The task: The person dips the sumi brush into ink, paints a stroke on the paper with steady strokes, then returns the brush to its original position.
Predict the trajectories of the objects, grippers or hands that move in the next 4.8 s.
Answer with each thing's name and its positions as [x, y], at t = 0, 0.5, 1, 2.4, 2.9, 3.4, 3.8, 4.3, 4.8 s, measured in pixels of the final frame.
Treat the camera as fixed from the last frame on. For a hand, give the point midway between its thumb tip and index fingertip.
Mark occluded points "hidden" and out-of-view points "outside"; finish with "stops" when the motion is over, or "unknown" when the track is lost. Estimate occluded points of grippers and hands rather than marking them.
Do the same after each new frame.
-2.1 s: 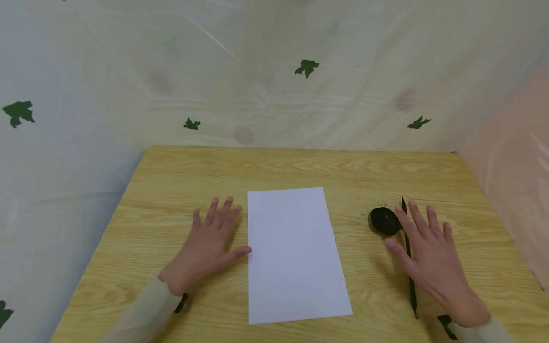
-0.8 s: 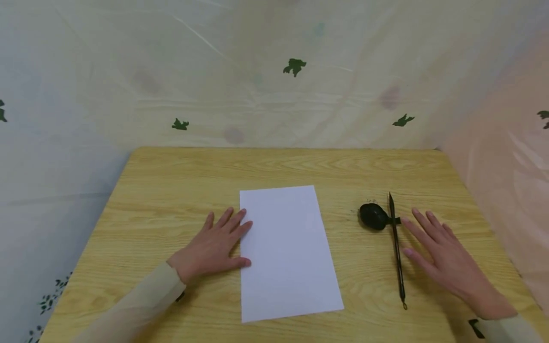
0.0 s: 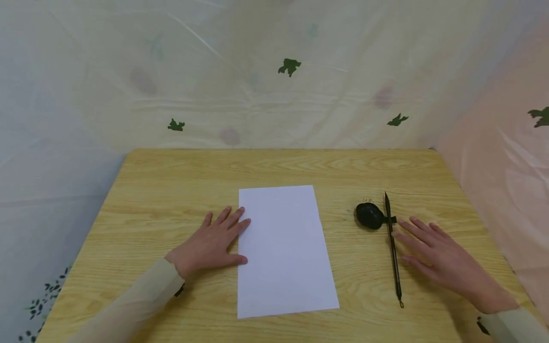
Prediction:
black sumi brush: [393, 249] [393, 249] [392, 247] [405, 239] [414, 235] [422, 225] [439, 214] [436, 202] [425, 196]
right hand: [397, 246] [393, 247] [394, 248] [406, 239] [411, 224] [413, 216] [421, 207] [423, 201] [417, 195]

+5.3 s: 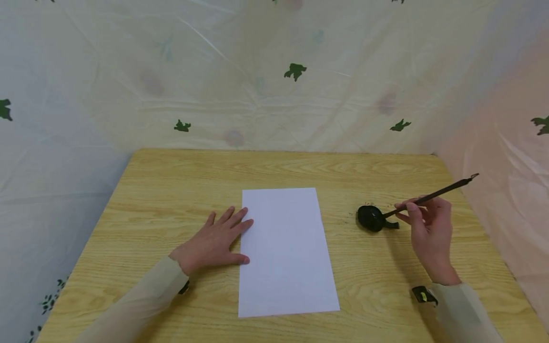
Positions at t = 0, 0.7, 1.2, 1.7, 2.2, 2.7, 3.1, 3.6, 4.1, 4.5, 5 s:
black sumi brush: [422, 199] [421, 200] [425, 200] [433, 201] [431, 199] [428, 198] [426, 199] [429, 199] [433, 199] [436, 201] [429, 201]
right hand: [416, 200] [416, 201] [418, 201] [425, 201] [423, 198] [420, 198] [420, 198] [422, 198] [426, 198] [428, 199] [421, 201]

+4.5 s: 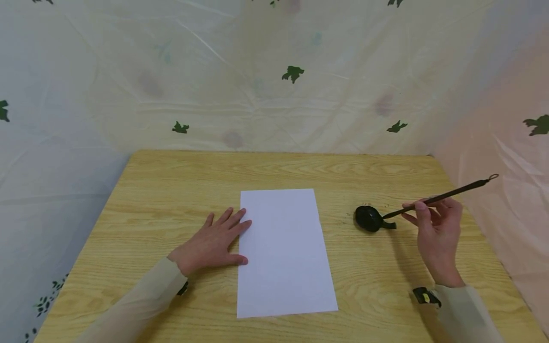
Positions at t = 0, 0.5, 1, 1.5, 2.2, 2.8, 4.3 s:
black sumi brush: [432, 200] [426, 200] [422, 200] [425, 200] [423, 199] [421, 202] [428, 200]

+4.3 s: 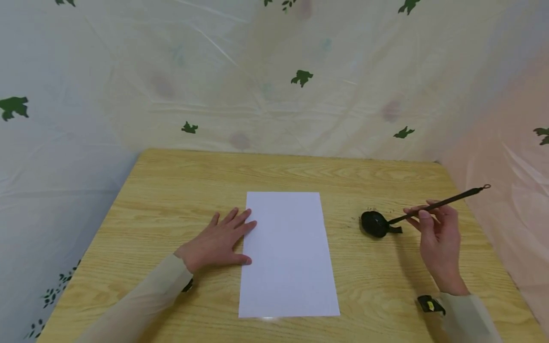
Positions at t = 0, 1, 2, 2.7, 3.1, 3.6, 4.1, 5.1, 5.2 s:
black sumi brush: [433, 207] [442, 208] [391, 206] [336, 207] [315, 207] [291, 208] [279, 208] [268, 211] [268, 211]
right hand: [426, 206] [423, 207] [373, 206] [324, 212] [303, 211] [283, 214] [272, 213] [263, 215] [262, 216]

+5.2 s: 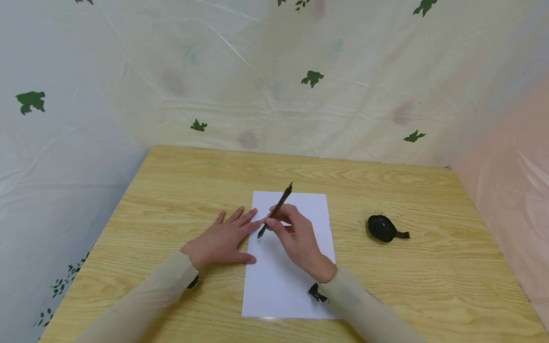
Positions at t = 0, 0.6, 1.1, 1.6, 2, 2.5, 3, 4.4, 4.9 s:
black sumi brush: [274, 212] [274, 213] [274, 214] [275, 215] [275, 215] [278, 214] [281, 214] [286, 214] [288, 214]
right hand: [269, 216] [269, 217] [269, 219] [270, 220] [271, 220] [273, 220] [276, 221] [281, 220] [282, 221]

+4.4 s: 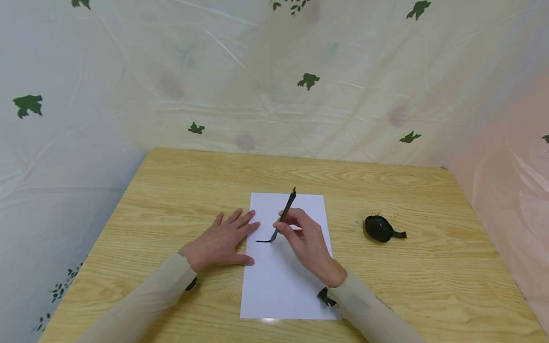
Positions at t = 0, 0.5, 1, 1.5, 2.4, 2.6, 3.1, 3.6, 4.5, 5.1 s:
black sumi brush: [284, 215] [285, 216] [288, 216] [290, 216] [293, 216] [294, 216] [294, 216] [296, 216] [301, 217] [304, 217]
right hand: [279, 222] [280, 222] [282, 222] [284, 222] [287, 222] [288, 223] [289, 223] [290, 223] [296, 225] [298, 225]

